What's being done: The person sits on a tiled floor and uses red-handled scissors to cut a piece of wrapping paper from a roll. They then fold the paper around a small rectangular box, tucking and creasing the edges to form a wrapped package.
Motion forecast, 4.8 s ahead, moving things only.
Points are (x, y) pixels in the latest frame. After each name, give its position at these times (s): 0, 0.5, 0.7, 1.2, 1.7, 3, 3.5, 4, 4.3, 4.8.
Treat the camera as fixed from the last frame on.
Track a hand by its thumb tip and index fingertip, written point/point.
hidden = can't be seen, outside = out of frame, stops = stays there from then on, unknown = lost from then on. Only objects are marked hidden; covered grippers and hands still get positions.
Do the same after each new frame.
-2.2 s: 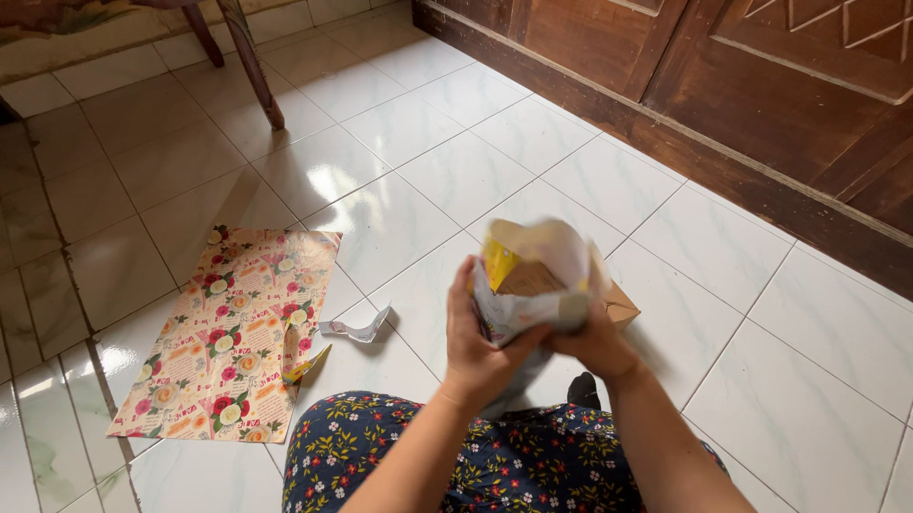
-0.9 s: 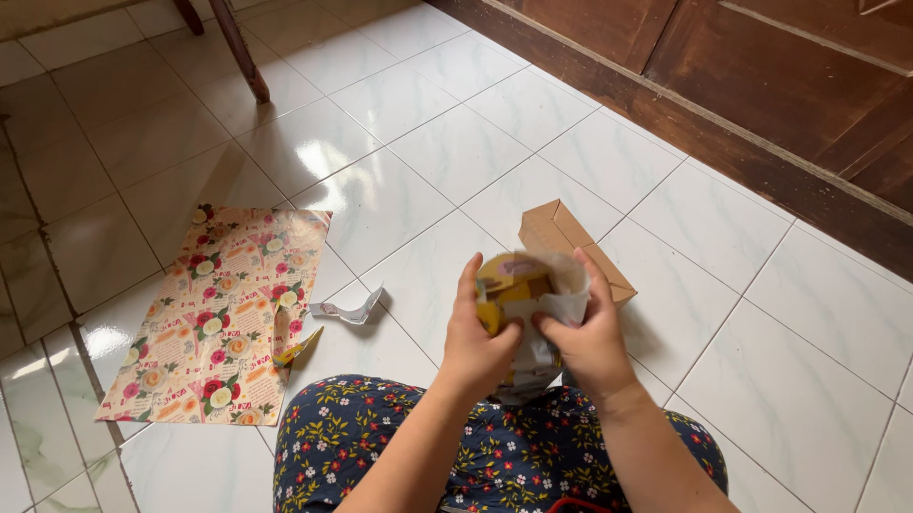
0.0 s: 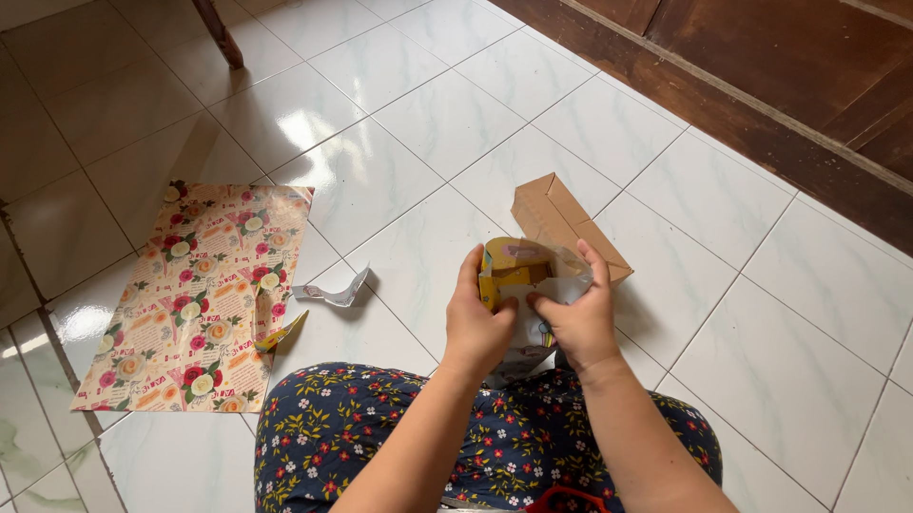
box wrapped in yellow and blue paper: (528, 304) (524, 300) (522, 300) (520, 299) (521, 293) (526, 278) (528, 280) (527, 284) (530, 284) (522, 279)
left hand: (511, 300)/(479, 244) (497, 288)/(472, 248) (493, 298)/(474, 261) (484, 300)/(463, 263) (481, 296)/(462, 256) (537, 336)/(538, 297) (539, 350)/(537, 306) (539, 355)/(534, 307) (539, 355)/(535, 307) (558, 342)/(539, 300)
right hand: (532, 297)/(576, 239) (531, 290)/(569, 244) (530, 287)/(570, 245) (526, 287)/(574, 245) (525, 287)/(576, 244) (530, 288)/(573, 260) (558, 273)/(578, 234) (561, 251)/(579, 219) (575, 258)/(589, 253) (559, 289)/(585, 244)

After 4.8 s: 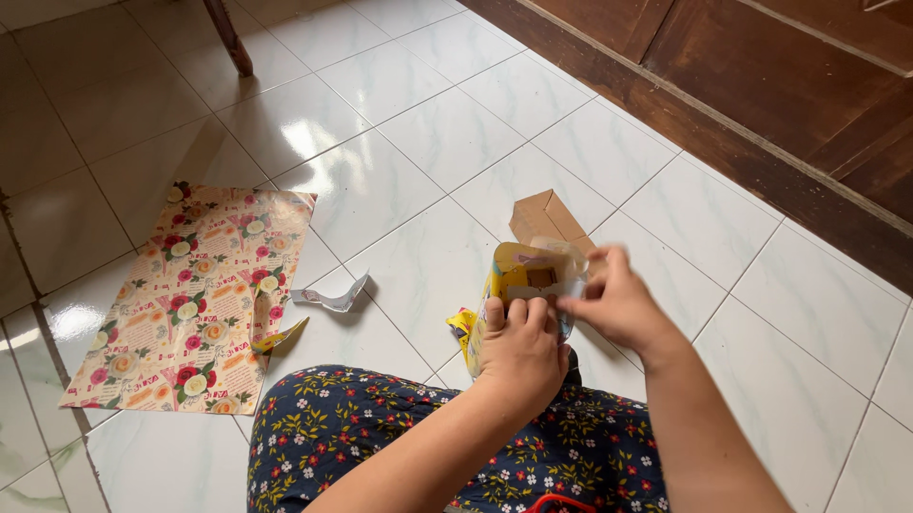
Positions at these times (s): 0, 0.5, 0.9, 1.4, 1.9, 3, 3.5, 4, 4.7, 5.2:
box wrapped in yellow and blue paper: (528, 286) (528, 286) (525, 286) (525, 285) (527, 277) (539, 284) (509, 300) (513, 298) (527, 286) (531, 282)
left hand: (561, 348)/(543, 307) (559, 352)/(543, 310) (547, 340)/(535, 294) (552, 345)/(540, 290) (550, 335)/(543, 289) (539, 342)/(548, 299) (544, 344)/(549, 305) (540, 348)/(547, 313) (533, 340)/(542, 304) (550, 334)/(538, 293)
right hand: (564, 297)/(589, 255) (565, 274)/(586, 242) (575, 262)/(574, 234) (589, 304)/(597, 287) (571, 291)/(578, 285) (583, 273)/(586, 263) (557, 285)/(556, 291) (556, 293)/(555, 297) (568, 312)/(552, 303) (583, 294)/(596, 284)

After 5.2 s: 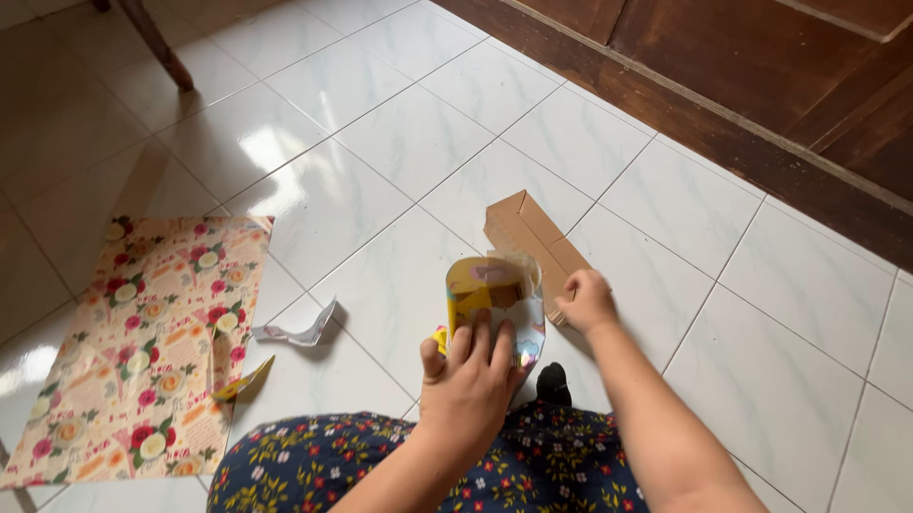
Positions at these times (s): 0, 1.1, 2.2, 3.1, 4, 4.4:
box wrapped in yellow and blue paper: (494, 311) (497, 304) (468, 311) (471, 306) (490, 313) (465, 294)
left hand: (518, 367)/(502, 323) (519, 364)/(504, 319) (518, 369)/(504, 343) (498, 372)/(497, 330) (514, 390)/(427, 328) (510, 352)/(421, 321)
right hand: (558, 299)/(571, 288) (551, 270)/(555, 270) (474, 290)/(482, 298) (483, 307)/(487, 304) (505, 378)/(519, 308) (498, 376)/(511, 308)

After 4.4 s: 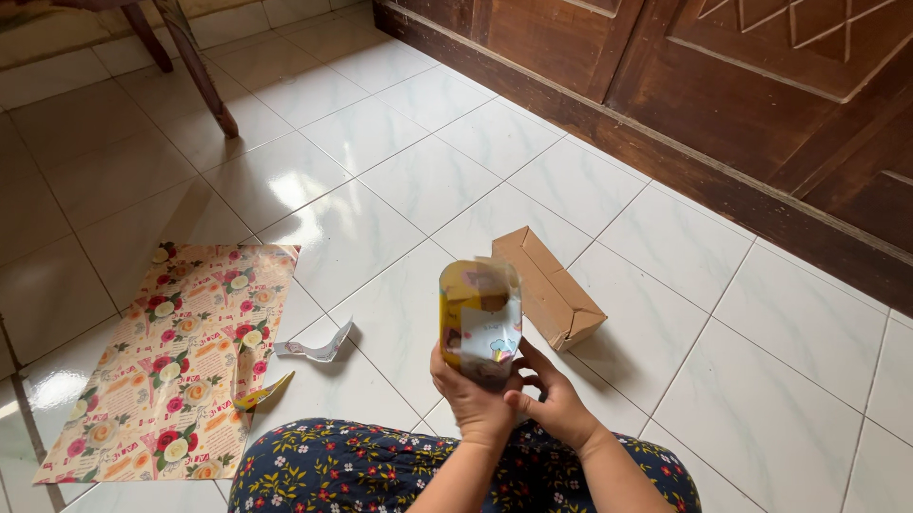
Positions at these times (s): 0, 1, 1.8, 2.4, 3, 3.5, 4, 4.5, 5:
box wrapped in yellow and blue paper: (479, 319) (493, 358) (480, 368) (485, 358) (464, 380) (473, 375) stops
left hand: (521, 374)/(440, 342) (477, 398)/(434, 304) (473, 351)/(453, 318) (473, 336)/(439, 298) (448, 350)/(451, 323) (441, 344)/(449, 318) (454, 331)/(438, 314) (445, 323)/(444, 307) (460, 343)/(455, 341)
right hand: (509, 396)/(522, 335) (495, 391)/(520, 328) (498, 350)/(515, 328) (487, 335)/(536, 298) (476, 346)/(470, 342) (468, 327)/(466, 322) (475, 332)/(474, 316) stops

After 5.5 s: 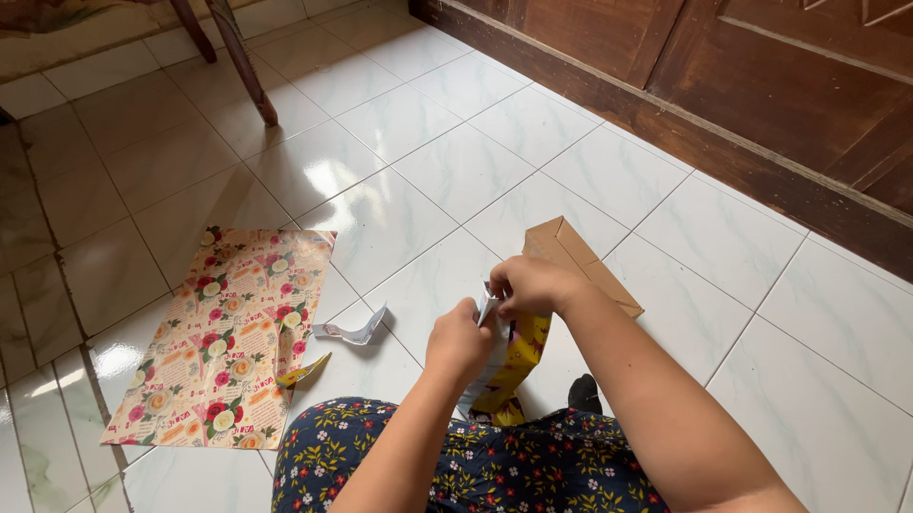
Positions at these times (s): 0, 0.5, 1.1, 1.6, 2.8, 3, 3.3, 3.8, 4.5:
box wrapped in yellow and blue paper: (508, 353) (509, 353) (502, 357) (503, 358) (507, 329) stops
left hand: (489, 317)/(475, 326) (488, 307)/(484, 322) (490, 296)/(477, 308) (498, 306)/(478, 286) (522, 348)/(525, 327) (525, 359)/(528, 327) (532, 363)/(534, 325) (530, 368)/(544, 331) (529, 370)/(541, 333)
right hand: (503, 317)/(499, 295) (502, 314)/(511, 291) (500, 318)/(506, 298) (499, 316)/(502, 297) (545, 324)/(568, 317) (549, 312)/(565, 312) (544, 319)/(554, 301) (549, 307)/(549, 283) (549, 294)/(555, 295)

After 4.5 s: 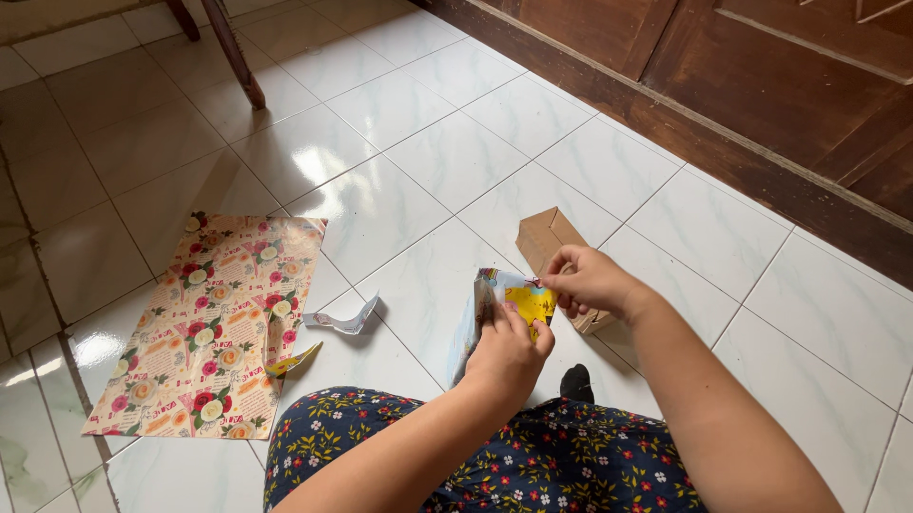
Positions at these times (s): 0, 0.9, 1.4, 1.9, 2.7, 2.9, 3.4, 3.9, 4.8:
box wrapped in yellow and blue paper: (502, 318) (503, 318) (496, 318) (497, 319) (508, 319) (512, 317) (511, 308) (516, 307) (519, 307)
left hand: (524, 358)/(536, 322) (524, 359)/(536, 316) (537, 366)/(533, 305) (525, 351)/(527, 291) (495, 343)/(502, 316) (498, 352)/(505, 312) (503, 336)/(505, 315) (506, 341)/(509, 317) (511, 337)/(513, 317)
right hand: (545, 282)/(551, 284) (547, 282)/(557, 261) (537, 281)/(544, 260) (538, 301)/(546, 271) (552, 291)/(554, 280) (580, 311)/(624, 279) (588, 340)/(603, 287) (565, 313)/(570, 309) (564, 267)/(567, 263)

